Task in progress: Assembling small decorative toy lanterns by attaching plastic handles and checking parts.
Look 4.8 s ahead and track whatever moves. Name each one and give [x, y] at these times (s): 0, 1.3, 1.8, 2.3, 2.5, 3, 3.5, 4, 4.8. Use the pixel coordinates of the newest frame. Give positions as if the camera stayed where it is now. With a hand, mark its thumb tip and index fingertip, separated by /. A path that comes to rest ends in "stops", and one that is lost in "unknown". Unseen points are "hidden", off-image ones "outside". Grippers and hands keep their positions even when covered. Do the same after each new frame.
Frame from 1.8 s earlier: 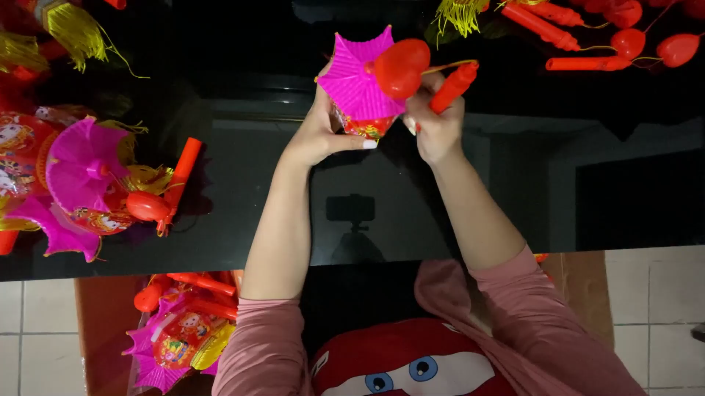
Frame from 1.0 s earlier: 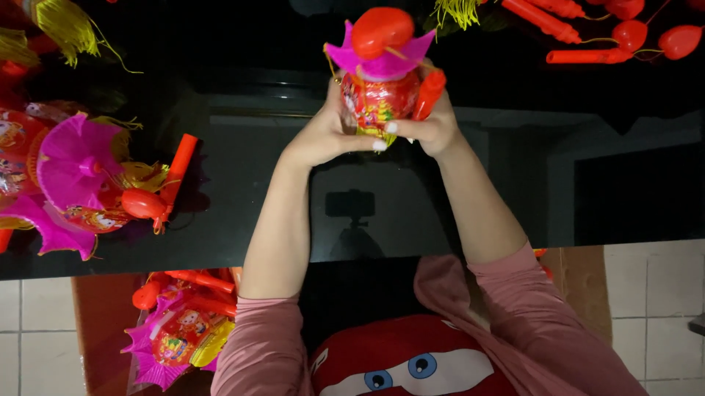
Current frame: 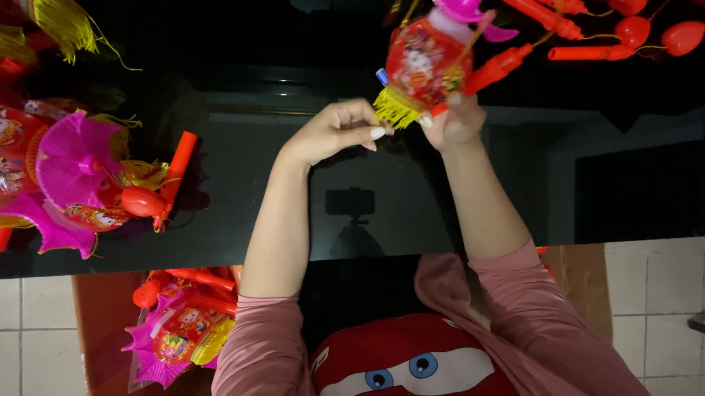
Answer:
red toy lantern with pink roof and yellow tassel: [428, 62] [398, 79] [353, 89] [354, 107] [362, 143] [341, 197] [341, 219] stops
red plastic handle tube: [485, 75] [457, 90] [412, 89] [436, 78] [436, 82] [445, 146] [442, 211] [439, 212] [408, 188]
left hand: [384, 135]/[384, 131] [354, 119]/[361, 91] [354, 113]/[347, 63] [344, 105]/[343, 85] [348, 135]/[356, 114] [324, 192]/[295, 166] [439, 208]/[444, 178] [436, 209]/[452, 185] [390, 178]/[401, 157]
right hand: [441, 103]/[436, 67] [415, 113]/[417, 51] [391, 98]/[380, 66] [456, 49]/[409, 67] [450, 55]/[411, 63] [455, 117]/[424, 120] [446, 191]/[428, 202] [435, 194]/[434, 221] [431, 205]/[417, 218]

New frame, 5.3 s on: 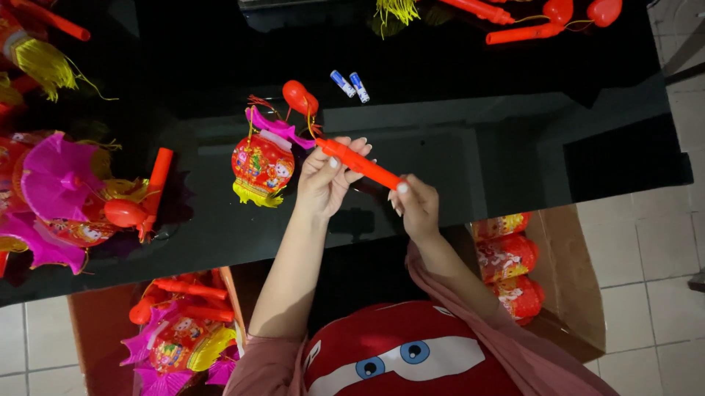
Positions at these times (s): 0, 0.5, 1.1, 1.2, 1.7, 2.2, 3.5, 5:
red plastic handle tube: [369, 169] [376, 167] [379, 168] [378, 168] [376, 168] [367, 167] [353, 150] [326, 154]
left hand: [337, 158]/[347, 138] [343, 154]/[350, 136] [342, 153]/[349, 134] [341, 152]/[348, 134] [342, 152]/[349, 134] [338, 151]/[345, 133] [339, 143]/[352, 142] [310, 140]/[329, 132]
right hand: [402, 183]/[389, 196] [401, 178]/[392, 194] [390, 185]/[402, 173] [392, 186]/[399, 171] [398, 180]/[388, 165] [386, 183]/[379, 170] [341, 97]/[349, 88] [356, 90]/[347, 77]

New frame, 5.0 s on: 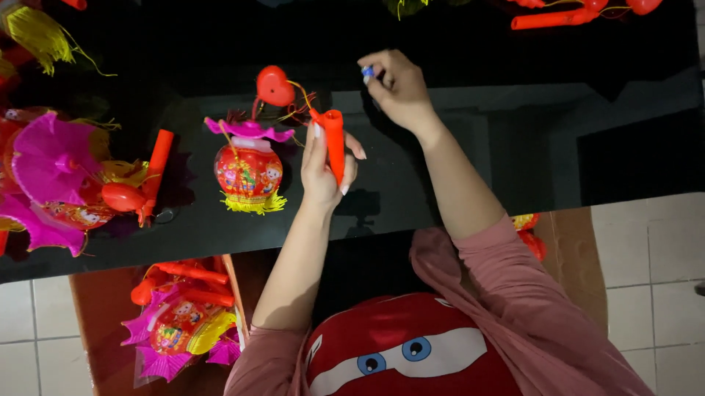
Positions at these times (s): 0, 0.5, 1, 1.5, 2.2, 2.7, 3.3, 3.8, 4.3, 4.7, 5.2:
red plastic handle tube: [335, 146] [352, 147] [348, 140] [359, 98] [379, 148] [374, 150] [376, 157] [382, 160] [380, 160] [376, 162] [384, 167]
blue and white battery: [368, 74] [373, 93] [355, 107] [389, 56] [355, 132] hidden hidden hidden hidden hidden hidden
left hand: [318, 131]/[339, 123] [337, 129]/[354, 131] [327, 126]/[343, 126] [309, 117]/[322, 108] [343, 133]/[343, 118] [352, 133]/[352, 123] [358, 138]/[358, 126] [363, 134]/[363, 120] [358, 132]/[358, 119] [352, 131]/[354, 117] [361, 140]/[363, 123]
right hand: [370, 78]/[361, 64] [381, 86]/[381, 71] [363, 115]/[344, 77] [376, 65]/[355, 73] [369, 156]/[369, 127] [363, 149]/[367, 134] [379, 156]/[368, 141] [378, 155]/[371, 148] [376, 149]/[365, 135] [373, 149]/[364, 146] [384, 142]/[364, 153]

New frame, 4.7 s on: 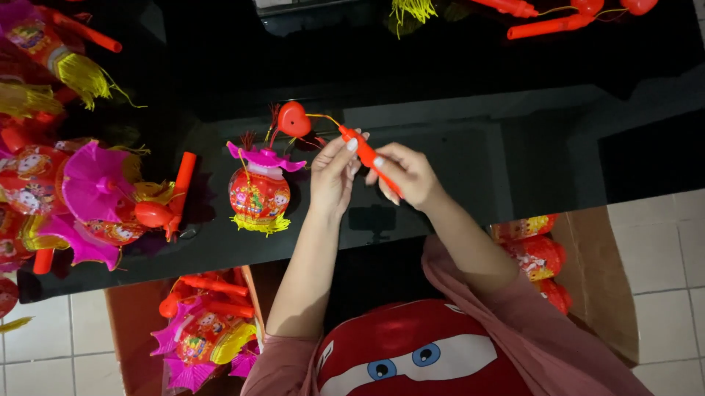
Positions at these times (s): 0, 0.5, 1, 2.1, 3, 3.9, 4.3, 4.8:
red toy lantern with pink roof and yellow tassel: [260, 191] [260, 191] [260, 191] [260, 191] [260, 191] [347, 174] [326, 159] [335, 151]
red plastic handle tube: [381, 172] [389, 175] [385, 177] [375, 166] [362, 167] [384, 119] [395, 104] [400, 122]
left hand: [357, 144]/[358, 131] [366, 152]/[367, 135] [361, 150]/[365, 134] [367, 149]/[365, 141] [329, 146]/[331, 127] [340, 217]/[294, 106] [295, 159]/[304, 120] [331, 178]/[301, 129]
right hand: [378, 159]/[369, 157] [388, 152]/[370, 164] [380, 165]/[365, 166] [374, 163]/[365, 171] [370, 166]/[376, 188] [390, 151]/[363, 132] [400, 110]/[374, 108] [407, 138]/[381, 136]

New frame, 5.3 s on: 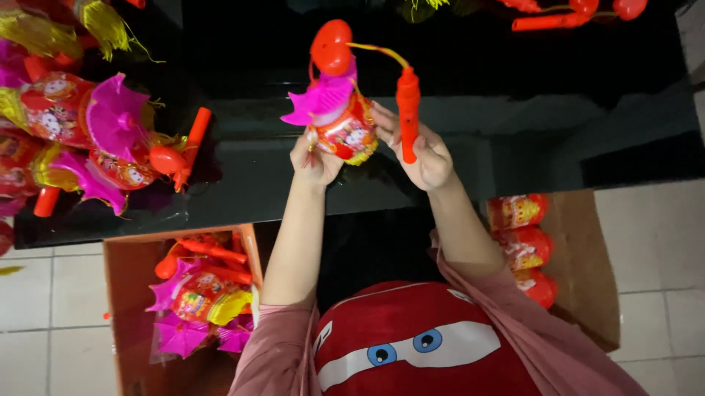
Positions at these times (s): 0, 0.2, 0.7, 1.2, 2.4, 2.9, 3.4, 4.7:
red toy lantern with pink roof and yellow tassel: [342, 124] [331, 124] [338, 122] [348, 124] [354, 123] [279, 67] stops
red plastic handle tube: [409, 125] [399, 139] [397, 144] [387, 136] [394, 133] [401, 131] [406, 114] [394, 111]
left hand: [315, 129]/[331, 101] [296, 114]/[329, 94] [305, 110]/[327, 103] [325, 123]/[332, 101] [329, 114]/[317, 102] [396, 165]/[396, 152] [395, 95]/[405, 75] [366, 94]/[368, 79]
right hand: [421, 134]/[395, 143] [418, 150]/[390, 157] [402, 158]/[383, 149] [371, 160]/[377, 151] [402, 132]/[384, 137] [413, 124]/[391, 128] [413, 122]/[403, 118] [412, 128]/[409, 125]

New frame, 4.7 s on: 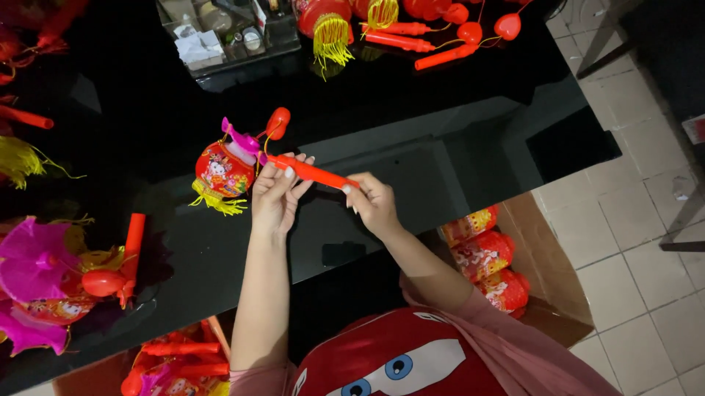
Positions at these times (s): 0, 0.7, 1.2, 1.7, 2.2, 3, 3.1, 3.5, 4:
red plastic handle tube: [324, 177] [327, 178] [325, 179] [305, 187] [286, 149] [307, 178] [311, 174] [330, 154] [346, 154]
blue and white battery: hidden hidden hidden [281, 180] [283, 183] [297, 179] [298, 174] [311, 150] [311, 151]
blue and white battery: hidden hidden hidden hidden [291, 196] hidden hidden hidden [328, 153]
left hand: [292, 170]/[291, 154] [291, 169]/[291, 154] [284, 166]/[286, 154] [268, 158]/[284, 154] [268, 158]/[285, 151] [280, 160]/[297, 151] [280, 160]/[296, 150] [268, 157]/[281, 147] [295, 167]/[304, 154]
right hand: [346, 188]/[343, 185] [348, 186]/[339, 179] [338, 192]/[342, 177] [301, 195]/[298, 180] [270, 123]/[273, 127] [294, 189]/[293, 165] [297, 185]/[295, 164] [321, 158]/[322, 148] [331, 144]/[334, 128]

